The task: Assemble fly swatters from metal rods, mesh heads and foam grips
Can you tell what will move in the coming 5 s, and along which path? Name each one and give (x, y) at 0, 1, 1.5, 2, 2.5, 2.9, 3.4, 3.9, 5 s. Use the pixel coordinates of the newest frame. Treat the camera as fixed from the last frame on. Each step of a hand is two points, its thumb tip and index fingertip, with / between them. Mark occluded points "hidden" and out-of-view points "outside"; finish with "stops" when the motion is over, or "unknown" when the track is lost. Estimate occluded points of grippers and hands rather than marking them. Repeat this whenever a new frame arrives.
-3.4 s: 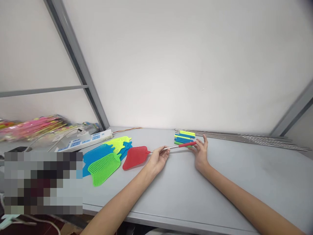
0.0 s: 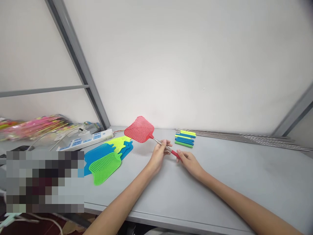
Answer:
red fly swatter: (156, 140) (177, 138) (179, 141) (179, 144) (179, 144) (176, 146) (174, 146) (173, 144) (176, 144)
left hand: (166, 141)/(170, 142) (174, 124)/(180, 133) (178, 128)/(182, 137) (179, 130)/(181, 139) (176, 131)/(180, 139) (173, 132)/(177, 140) (173, 134)/(176, 139) (169, 130)/(173, 138) (170, 130)/(176, 139)
right hand: (179, 151)/(179, 163) (181, 159)/(180, 168) (182, 160)/(182, 169) (182, 159)/(182, 168) (182, 160)/(183, 168) (181, 161)/(182, 169) (180, 159)/(179, 167) (180, 156)/(177, 162) (182, 156)/(182, 162)

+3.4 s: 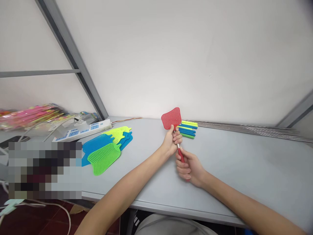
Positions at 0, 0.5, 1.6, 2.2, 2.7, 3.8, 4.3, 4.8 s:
red fly swatter: (176, 137) (174, 135) (178, 134) (178, 133) (175, 133) (180, 138) (178, 132) (174, 128)
left hand: (174, 124)/(177, 130) (170, 120)/(174, 129) (171, 120)/(177, 129) (170, 118)/(178, 127) (173, 121)/(177, 128) (178, 127)/(183, 132) (175, 122)/(182, 125) (167, 118)/(175, 120)
right hand: (181, 150)/(180, 158) (181, 147)/(178, 153) (184, 147)/(183, 153) (184, 147)/(185, 152) (183, 146)/(182, 153) (187, 144)/(183, 147) (194, 137)/(183, 138) (188, 143)/(183, 142)

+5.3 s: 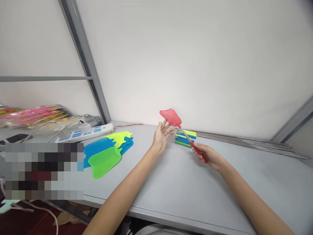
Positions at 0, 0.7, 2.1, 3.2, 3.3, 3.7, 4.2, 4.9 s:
red fly swatter: (182, 130) (185, 134) (213, 135) (237, 150) (240, 151) (237, 150) stops
left hand: (161, 122)/(169, 120) (165, 123)/(168, 123) (181, 139)/(184, 141) (180, 142)/(182, 145) (181, 142)/(182, 146) (192, 156)/(193, 161) (202, 173)/(202, 176) (202, 175)/(202, 176)
right hand: (196, 144)/(193, 149) (203, 147)/(200, 150) (228, 135)/(228, 136) (251, 148)/(253, 148) (251, 148)/(253, 148) (230, 136)/(230, 136) (216, 141)/(217, 140) (215, 139)/(216, 139)

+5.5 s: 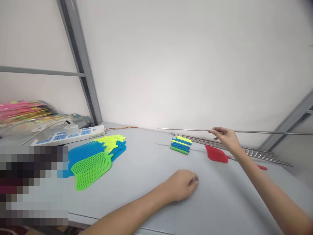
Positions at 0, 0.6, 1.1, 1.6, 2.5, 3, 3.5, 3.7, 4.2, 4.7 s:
long metal rod: (234, 131) (223, 141) (221, 150) (221, 152) (230, 151) (226, 152) (226, 153) (227, 153) (233, 154) (233, 155)
left hand: (200, 183)/(200, 185) (177, 143)/(184, 144) (174, 143)/(179, 144) (183, 151)/(183, 140) (180, 149)/(180, 149) (174, 143)/(175, 143) (174, 144)/(175, 143) (173, 143)/(173, 141) (168, 142)/(167, 136) (167, 149)/(162, 138)
right hand: (212, 131)/(212, 131) (207, 141)/(204, 139) (208, 150)/(206, 148) (215, 152)/(211, 149) (235, 149)/(225, 147) (233, 149)/(223, 147) (233, 150)/(224, 148) (233, 149)/(225, 148) (233, 150)/(224, 149) (230, 150)/(222, 150)

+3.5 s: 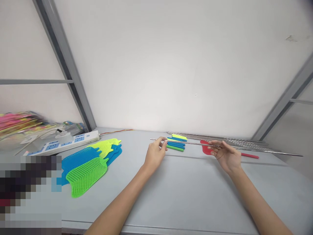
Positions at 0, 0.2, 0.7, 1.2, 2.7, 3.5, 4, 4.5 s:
long metal rod: (216, 146) (217, 146) (223, 146) (223, 148) (230, 144) (232, 150) (234, 155) (233, 157)
left hand: (167, 143)/(168, 142) (166, 142)/(167, 140) (162, 141)/(161, 136) (162, 148)/(157, 138) (171, 158)/(171, 160) (170, 157)/(171, 162) (175, 159)/(174, 163) (177, 157)/(176, 161)
right hand: (224, 143)/(215, 142) (224, 142)/(216, 142) (224, 143)/(216, 143) (221, 143)/(213, 144) (224, 144)/(244, 140) (211, 145)/(205, 148) (203, 149)/(195, 155) (204, 149)/(196, 157)

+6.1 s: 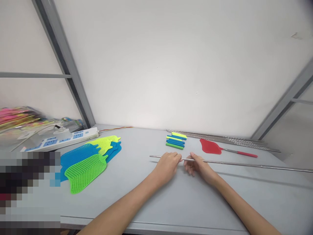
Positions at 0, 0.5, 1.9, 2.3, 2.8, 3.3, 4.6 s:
long metal rod: (225, 163) (223, 163) (208, 156) (215, 156) (219, 154) (222, 153) (209, 153)
left hand: (180, 160)/(179, 166) (175, 163)/(178, 166) (168, 150)/(168, 156) (170, 150)/(169, 154) (165, 145)/(162, 149) (166, 147)/(163, 152) (170, 147)/(165, 151)
right hand: (193, 153)/(185, 165) (191, 154)/(182, 165) (176, 144)/(169, 156) (176, 146)/(176, 158) (180, 145)/(182, 154) (182, 145)/(184, 154) (183, 146)/(183, 157)

